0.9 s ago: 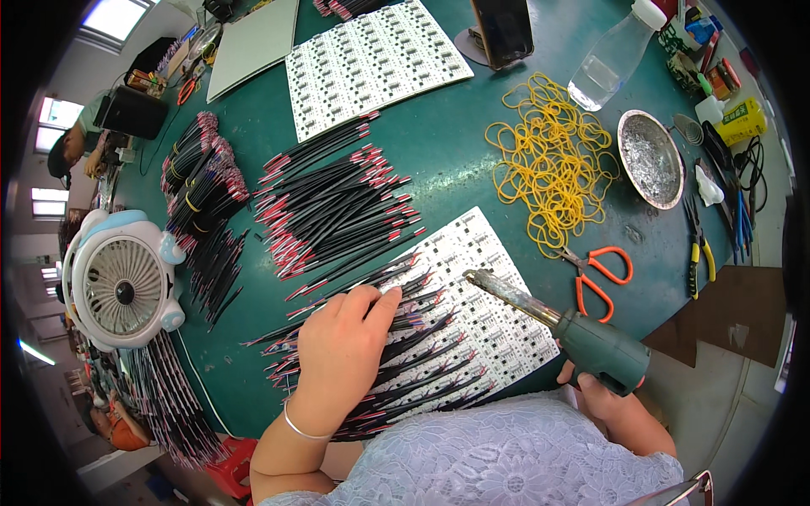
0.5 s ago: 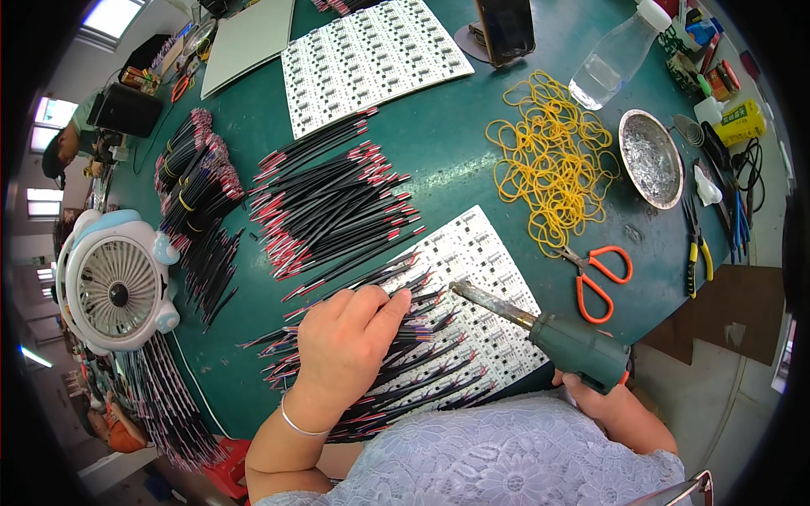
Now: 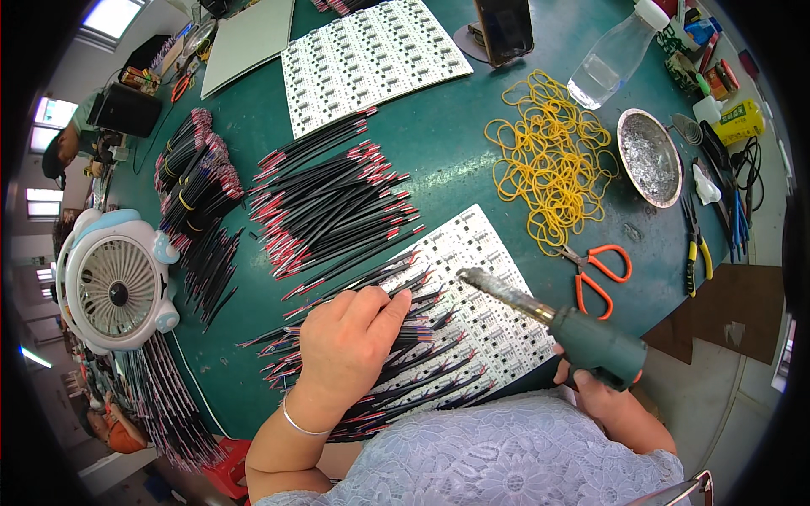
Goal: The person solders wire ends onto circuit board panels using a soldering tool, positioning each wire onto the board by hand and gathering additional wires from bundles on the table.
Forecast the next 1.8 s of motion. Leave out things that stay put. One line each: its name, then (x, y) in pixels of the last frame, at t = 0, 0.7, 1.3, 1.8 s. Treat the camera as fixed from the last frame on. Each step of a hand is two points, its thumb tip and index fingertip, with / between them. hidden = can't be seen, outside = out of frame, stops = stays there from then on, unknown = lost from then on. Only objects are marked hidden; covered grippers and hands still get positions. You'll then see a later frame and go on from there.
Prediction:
green soldering gun: (570, 331) (575, 371) (563, 377) (571, 381)
small bunch of black wires: (410, 331) (454, 352) (462, 357) (463, 356)
left hand: (392, 317)/(402, 296) (425, 354)/(443, 339) (436, 349)/(454, 333) (434, 350)/(453, 333)
right hand: (560, 380)/(558, 355) (566, 396)/(562, 382) (559, 397)/(556, 386) (566, 394)/(552, 378)

